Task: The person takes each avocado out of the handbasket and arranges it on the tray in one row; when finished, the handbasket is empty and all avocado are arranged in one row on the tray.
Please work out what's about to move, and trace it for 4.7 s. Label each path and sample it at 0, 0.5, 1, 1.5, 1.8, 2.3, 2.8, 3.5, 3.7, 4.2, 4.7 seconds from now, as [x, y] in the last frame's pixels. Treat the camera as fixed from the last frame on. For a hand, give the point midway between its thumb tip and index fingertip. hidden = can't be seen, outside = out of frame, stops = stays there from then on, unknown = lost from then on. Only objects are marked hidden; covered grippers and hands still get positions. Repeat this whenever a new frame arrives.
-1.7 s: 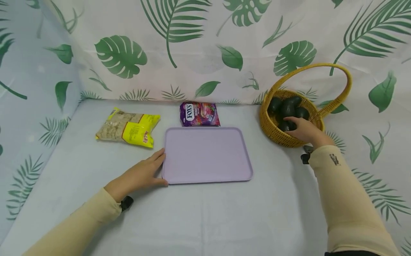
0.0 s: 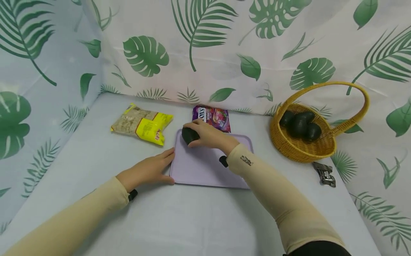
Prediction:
left hand: [182, 167] [182, 158] stops
right hand: [193, 135] [187, 134] [185, 133] [184, 133] [185, 133] [192, 131] [246, 128] [307, 121] [304, 124] [298, 127] [298, 129]

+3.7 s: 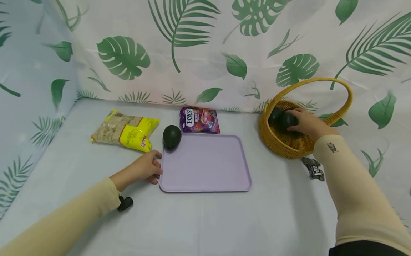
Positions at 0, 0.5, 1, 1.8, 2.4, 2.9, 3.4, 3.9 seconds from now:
dark green avocado: [287, 122] [282, 122] [283, 126] [289, 124] [227, 133] [191, 139] [189, 137] [190, 136]
right hand: [292, 121] [286, 124] [286, 126] [291, 122] [231, 133] [196, 138] stops

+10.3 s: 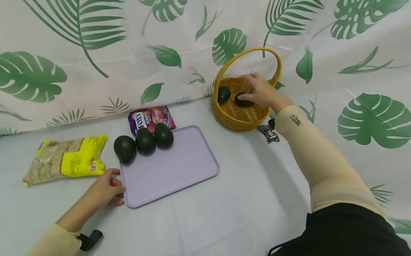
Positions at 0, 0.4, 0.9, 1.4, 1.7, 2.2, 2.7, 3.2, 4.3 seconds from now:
dark green avocado: [244, 100] [244, 100] [239, 102] [239, 91] [239, 87] [185, 125] [178, 132] stops
right hand: [243, 88] [246, 87] [242, 98] [240, 90] [238, 86] [191, 126] [182, 131] [183, 131] [233, 90]

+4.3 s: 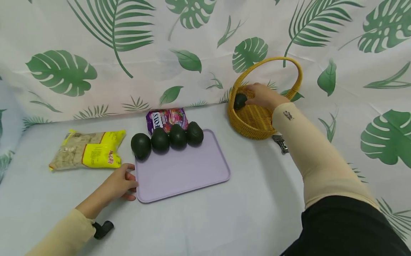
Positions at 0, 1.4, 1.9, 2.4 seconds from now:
dark green avocado: [240, 101] [244, 104] [224, 122] [211, 128]
right hand: [250, 97] [248, 105] [229, 123] [215, 129]

